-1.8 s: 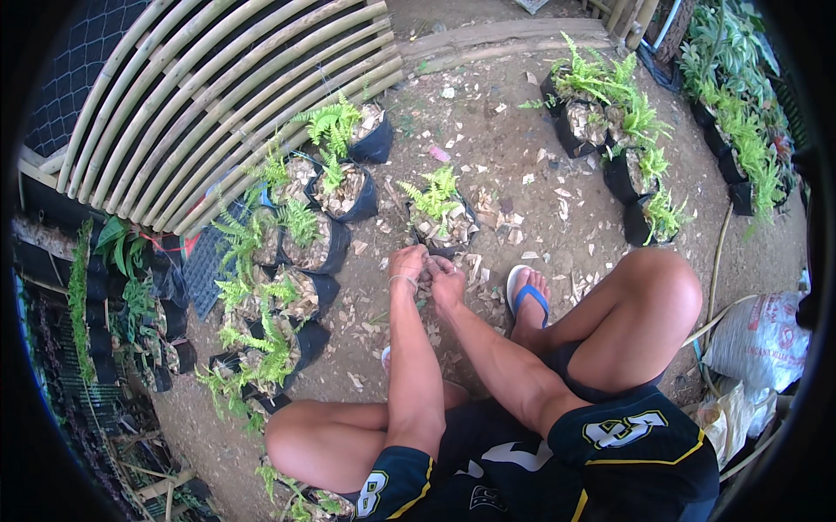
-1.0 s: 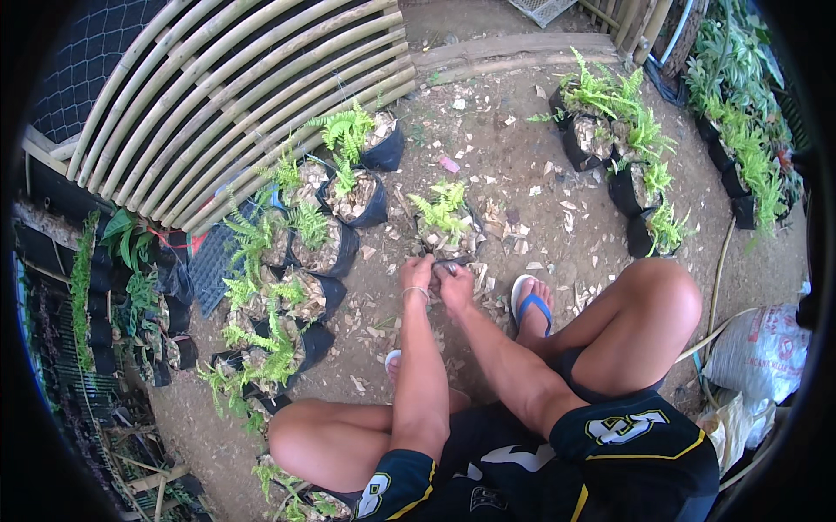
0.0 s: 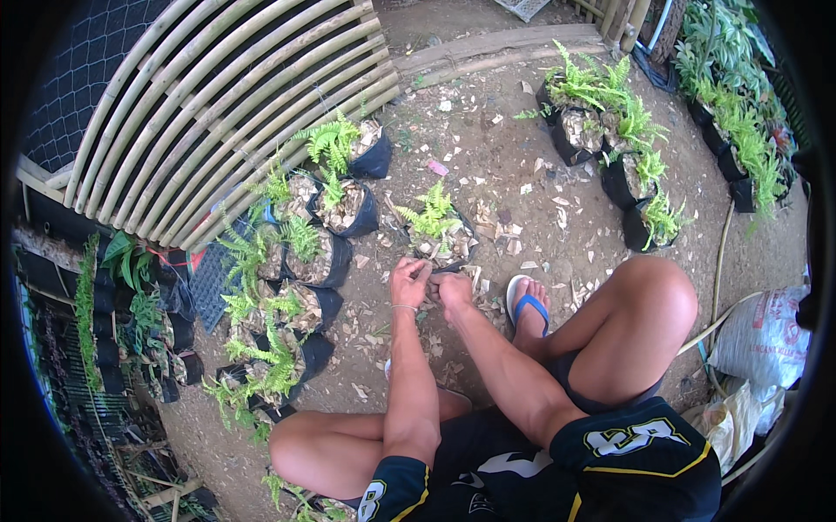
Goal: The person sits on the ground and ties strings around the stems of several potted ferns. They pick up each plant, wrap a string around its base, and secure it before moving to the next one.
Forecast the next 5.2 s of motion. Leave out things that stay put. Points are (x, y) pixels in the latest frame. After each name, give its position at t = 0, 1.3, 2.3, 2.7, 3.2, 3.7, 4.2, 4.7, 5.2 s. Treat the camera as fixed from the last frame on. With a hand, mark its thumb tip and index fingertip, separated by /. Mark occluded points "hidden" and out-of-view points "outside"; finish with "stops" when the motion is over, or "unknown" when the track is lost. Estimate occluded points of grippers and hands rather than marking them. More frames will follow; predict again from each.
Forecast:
leafy fern in black grow bag: (440, 236) (440, 236) (440, 236) (440, 236) (440, 236) (440, 236) (439, 239) (461, 236) (460, 234)
thin gray wire tie: hidden (396, 209) (392, 208) (389, 202) (404, 225) (427, 251) (433, 243) (431, 216) (443, 211)
left hand: (430, 267)/(427, 262) (420, 274)/(423, 264) (425, 272)/(423, 270) (434, 271)/(428, 272) (440, 270)/(435, 275) (449, 266)/(442, 268) (410, 244)/(406, 254) (440, 263)/(442, 266) (447, 283)/(450, 270)
right hand: (432, 275)/(430, 279) (419, 257)/(418, 255) (414, 254)/(413, 252) (392, 207)/(421, 174) (373, 209)/(379, 211) (399, 208)/(397, 205) (410, 210)/(408, 207) (429, 195)/(421, 189) (434, 201)/(426, 192)

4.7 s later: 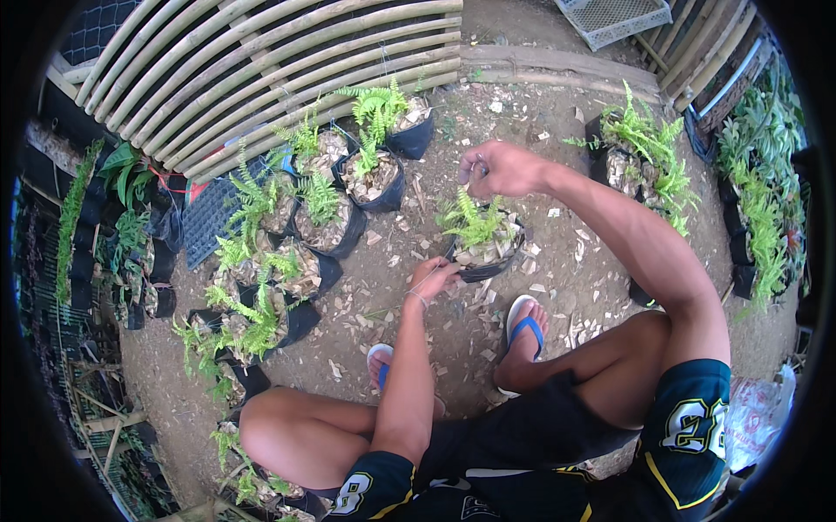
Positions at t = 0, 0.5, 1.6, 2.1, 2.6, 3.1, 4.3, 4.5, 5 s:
left hand: (453, 262)/(453, 265) (459, 285)/(464, 272) (477, 266)/(483, 260) (465, 275)/(470, 268) (446, 280)/(451, 276) (453, 264)/(444, 260) (451, 270)/(448, 268) (451, 271)/(448, 270) (449, 275)/(448, 275)
right hand: (474, 194)/(466, 185) (478, 201)/(470, 190) (517, 299)/(530, 301) (461, 277)/(449, 278) (450, 282)/(446, 283) (445, 280)/(438, 281) (456, 280)/(455, 280) stops

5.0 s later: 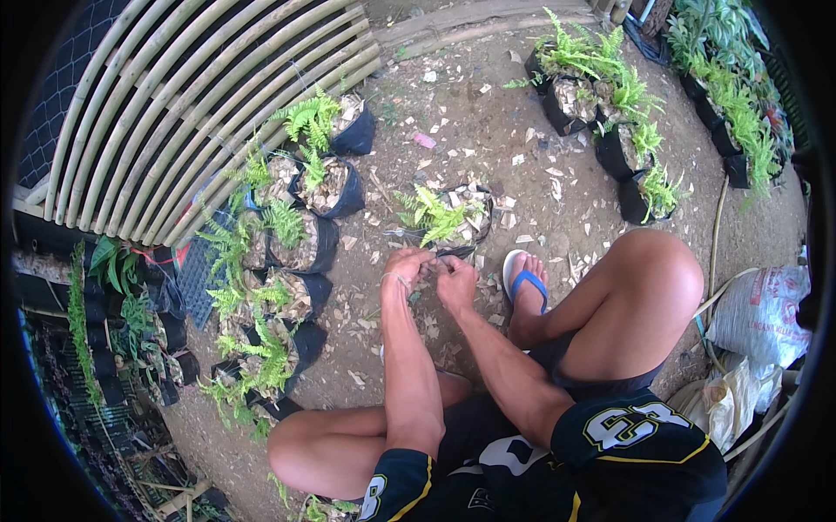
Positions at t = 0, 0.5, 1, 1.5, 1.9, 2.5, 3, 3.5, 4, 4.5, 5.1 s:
left hand: (432, 254)/(431, 255) (433, 252)/(424, 242) (438, 253)/(430, 251) (431, 251)/(429, 246) (432, 256)/(430, 245) (433, 258)/(430, 246) (430, 255)/(430, 251) (435, 258)/(432, 252) (442, 254)/(437, 251) (449, 255)/(444, 251) (384, 226)/(391, 230)
right hand: (440, 262)/(437, 261) (434, 260)/(429, 263) (437, 260)/(434, 260) (434, 265)/(435, 260) (436, 253)/(436, 250) (435, 248)/(436, 246) (433, 248)/(434, 244) (450, 207)/(465, 205) (321, 135)/(369, 103) (465, 195)/(479, 173) (453, 144)/(456, 151)

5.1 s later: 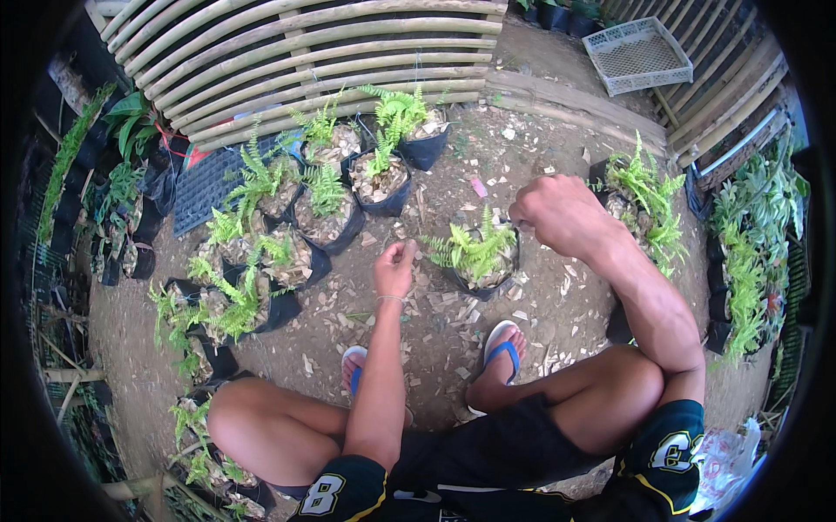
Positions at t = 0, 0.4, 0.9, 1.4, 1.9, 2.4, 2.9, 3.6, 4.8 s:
leafy fern in black grow bag: (481, 258) (465, 263) (467, 262) (472, 261) (467, 259) (452, 186) (446, 180) stops
left hand: (413, 244)/(415, 250) (446, 261)/(439, 260) (443, 264)/(435, 257) (444, 259)/(442, 252) (422, 258)/(415, 250) (423, 270)/(413, 256) (402, 266)/(398, 260) (314, 436)/(318, 433) (283, 305)/(291, 302)
right hand: (532, 214)/(529, 220) (535, 223)/(518, 224) (530, 221)/(518, 224) (516, 225)/(511, 225) (531, 204)/(507, 201) (503, 119)/(487, 118) (467, 118)/(462, 105) (449, 236)/(444, 235) (472, 204)/(475, 198)

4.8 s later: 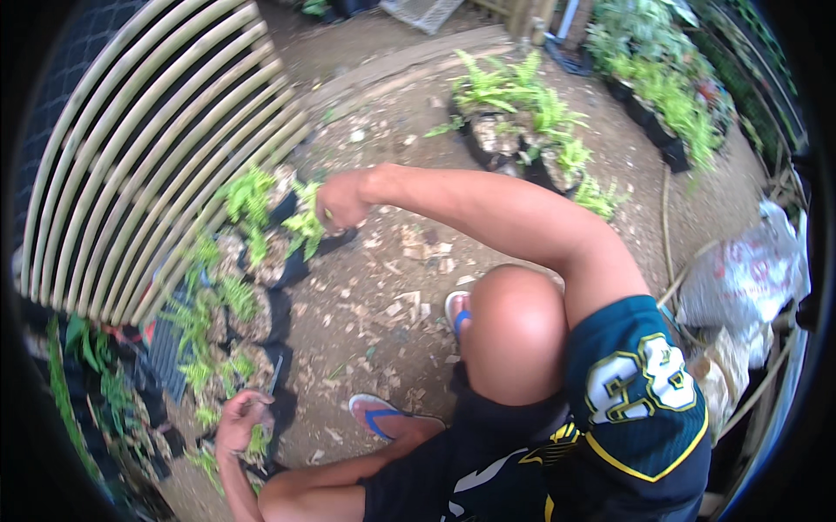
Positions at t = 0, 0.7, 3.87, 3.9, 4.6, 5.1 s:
thin gray wire tie: (274, 378) (333, 341) (340, 196) (341, 204) (304, 176) (316, 186)
left hand: (264, 406)/(267, 400) (314, 362)/(319, 360) (260, 218)/(210, 218) (266, 217)/(218, 214) (320, 196)/(316, 190) (314, 193)/(307, 179)
right hand: (336, 233)/(339, 224) (618, 290)/(609, 282) (374, 162)/(360, 167) (374, 162)/(359, 168) (318, 182)/(318, 182) (328, 197)/(328, 194)

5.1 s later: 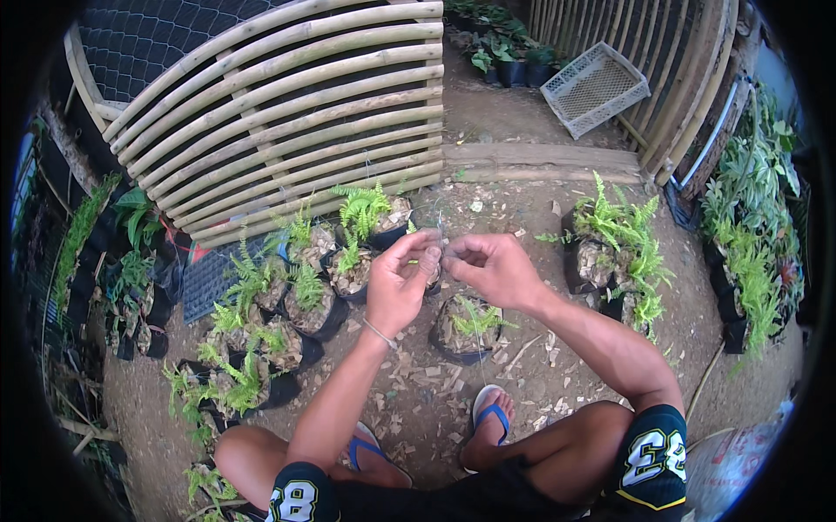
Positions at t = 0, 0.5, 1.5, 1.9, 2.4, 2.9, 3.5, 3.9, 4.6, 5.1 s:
thin gray wire tie: (441, 248) (439, 300) (445, 314) (430, 315) (389, 279) (425, 304) (490, 320) (495, 336) (448, 386) (440, 390)
left hand: (438, 253)/(437, 238) (426, 253)/(424, 239) (428, 258)/(424, 249) (435, 263)/(436, 252) (436, 258)/(437, 247) (438, 291)/(446, 280) (464, 330)/(476, 325) (476, 397)/(486, 398) (475, 359)/(474, 353) (465, 358)/(469, 350)
right hand: (448, 263)/(447, 259) (436, 281)/(432, 274) (446, 270)/(441, 269) (453, 270)/(446, 267) (451, 273)/(444, 271) (477, 274)/(469, 267) (526, 287)/(523, 286) (528, 315)/(541, 296) (482, 390)/(479, 396) (469, 390)/(470, 397)

